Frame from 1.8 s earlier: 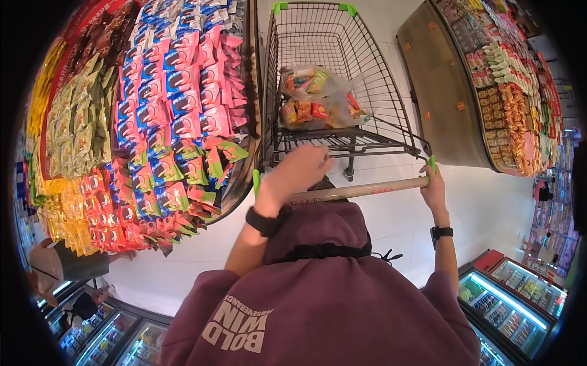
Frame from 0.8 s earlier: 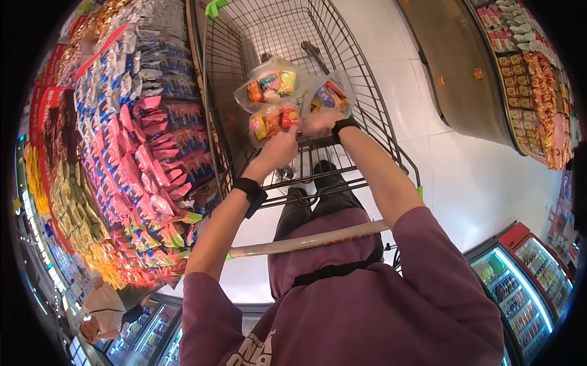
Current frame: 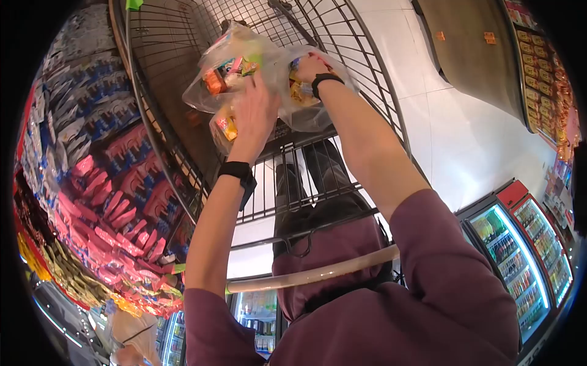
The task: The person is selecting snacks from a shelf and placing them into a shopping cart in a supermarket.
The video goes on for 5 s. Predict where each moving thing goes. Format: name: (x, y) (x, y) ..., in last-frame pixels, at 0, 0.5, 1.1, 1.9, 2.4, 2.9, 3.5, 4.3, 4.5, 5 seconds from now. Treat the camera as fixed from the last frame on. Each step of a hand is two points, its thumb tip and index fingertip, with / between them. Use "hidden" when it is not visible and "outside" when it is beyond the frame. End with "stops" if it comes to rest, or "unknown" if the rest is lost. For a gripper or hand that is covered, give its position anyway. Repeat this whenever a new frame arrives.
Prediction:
clear plastic bag of mixed snacks: (310, 88) (300, 82) (302, 78) (299, 85) (298, 79) (307, 84) (312, 84) (307, 86) (301, 77) (305, 78)
left hand: (277, 93)/(259, 69) (254, 74)/(247, 63) (254, 71)/(252, 66) (261, 62)/(255, 74) (256, 59)/(256, 74) (254, 64)/(255, 79) (257, 62)/(260, 77) (266, 83)/(258, 88) (265, 89)/(256, 83) (288, 123)/(284, 120)
right hand: (299, 68)/(306, 61) (293, 98)/(305, 92) (292, 65)/(302, 51) (285, 77)/(291, 79) (302, 61)/(295, 54) (301, 56)/(302, 54) (310, 63)/(313, 62) (292, 60)/(301, 70) (302, 38)/(301, 56) (308, 97)/(309, 95)

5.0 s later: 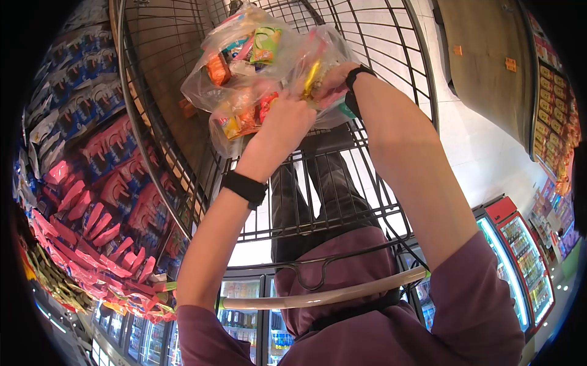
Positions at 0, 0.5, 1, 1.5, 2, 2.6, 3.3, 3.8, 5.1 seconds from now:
left hand: (303, 129)/(298, 125) (297, 134)/(289, 132) (296, 131)/(297, 130) (300, 130)/(301, 130) (307, 133)/(303, 132) (302, 131)/(294, 129) (306, 134)/(303, 132) (310, 138)/(309, 136) (297, 142)/(291, 140)
right hand: (321, 97)/(322, 95) (309, 83)/(315, 75) (314, 93)/(320, 82) (314, 87)/(322, 76) (312, 95)/(321, 92) (313, 64)/(309, 74) (306, 88)/(305, 86) (300, 99)/(301, 96) (303, 89)/(301, 82)

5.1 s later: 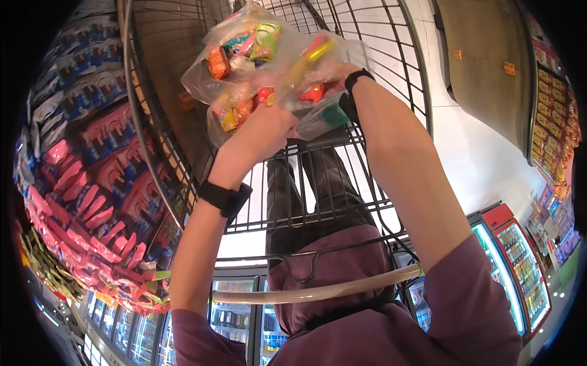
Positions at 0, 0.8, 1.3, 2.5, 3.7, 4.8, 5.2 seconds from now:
red cookie packet: (313, 92) (251, 227) (179, 352) (176, 355) (170, 350) (172, 347) (176, 346)
clear plastic bag of mixed snacks: (321, 82) (321, 55) stops
left hand: (292, 135)/(286, 134) (213, 356)/(191, 348) (171, 354)/(171, 349) (160, 354)/(173, 352) (169, 348)/(161, 343) (168, 346)/(164, 345) (172, 351)/(163, 346)
right hand: (301, 86)/(299, 79) (262, 257)/(247, 211) (184, 357)/(179, 347) (170, 356)/(181, 352) (173, 356)/(169, 354) (174, 355)/(171, 339) (174, 348)/(169, 334)

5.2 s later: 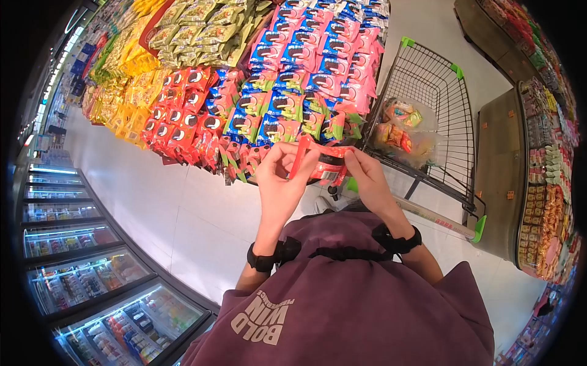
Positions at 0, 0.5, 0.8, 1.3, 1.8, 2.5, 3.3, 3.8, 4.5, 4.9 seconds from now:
red cookie packet: (323, 165) (314, 172) (311, 174) (356, 164) (381, 194) (404, 230) (392, 230) (352, 224) (208, 225) (183, 213)
wire shopping cart with green corners: (425, 135) (425, 135) (425, 135) (425, 135) (425, 135) (425, 135) (425, 135) (425, 135) (421, 143) (419, 150)
left hand: (317, 159)/(308, 148) (314, 179)/(314, 169) (311, 182)/(311, 174) (328, 170)/(314, 142) (385, 208)/(380, 189) (398, 235)/(410, 230) (393, 240)/(388, 215) (357, 237)/(349, 218) (207, 231)/(201, 212) (181, 219)/(177, 203)
right hand: (347, 151)/(329, 151) (328, 181)/(322, 172) (335, 179)/(334, 146) (364, 179)/(370, 146) (391, 207)/(399, 179) (395, 233)/(402, 208) (399, 243)/(414, 217) (382, 209)/(392, 194) (373, 192)/(383, 204) (373, 200)/(377, 208)

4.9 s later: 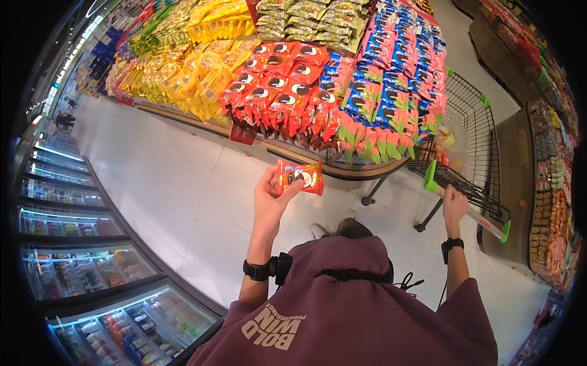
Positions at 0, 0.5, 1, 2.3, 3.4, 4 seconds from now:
red cookie packet: (301, 178) (325, 139) (329, 108) (302, 86) stops
left hand: (301, 184)/(292, 167) (324, 140)/(315, 117) (326, 105)/(319, 84) (245, 81)/(248, 72) (281, 106)/(287, 83) (282, 108)/(287, 86)
right hand: (449, 185)/(448, 194) (445, 197)/(444, 207) (394, 126)/(404, 112) (296, 91)/(301, 73) (295, 85)/(300, 68) (296, 85)/(302, 65)

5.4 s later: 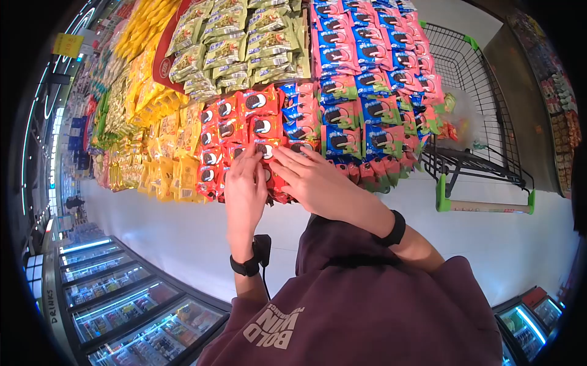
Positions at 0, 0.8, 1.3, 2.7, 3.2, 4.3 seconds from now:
left hand: (258, 165)/(258, 153) (248, 148)/(241, 145) (247, 152)/(239, 151) (241, 151)/(234, 151) (242, 155)/(235, 151) (245, 180)/(244, 174)
right hand: (293, 185)/(278, 165) (332, 189)/(332, 183) (285, 164)/(286, 158) (278, 146)/(286, 132) (278, 153)/(286, 136) (349, 152)/(352, 147)

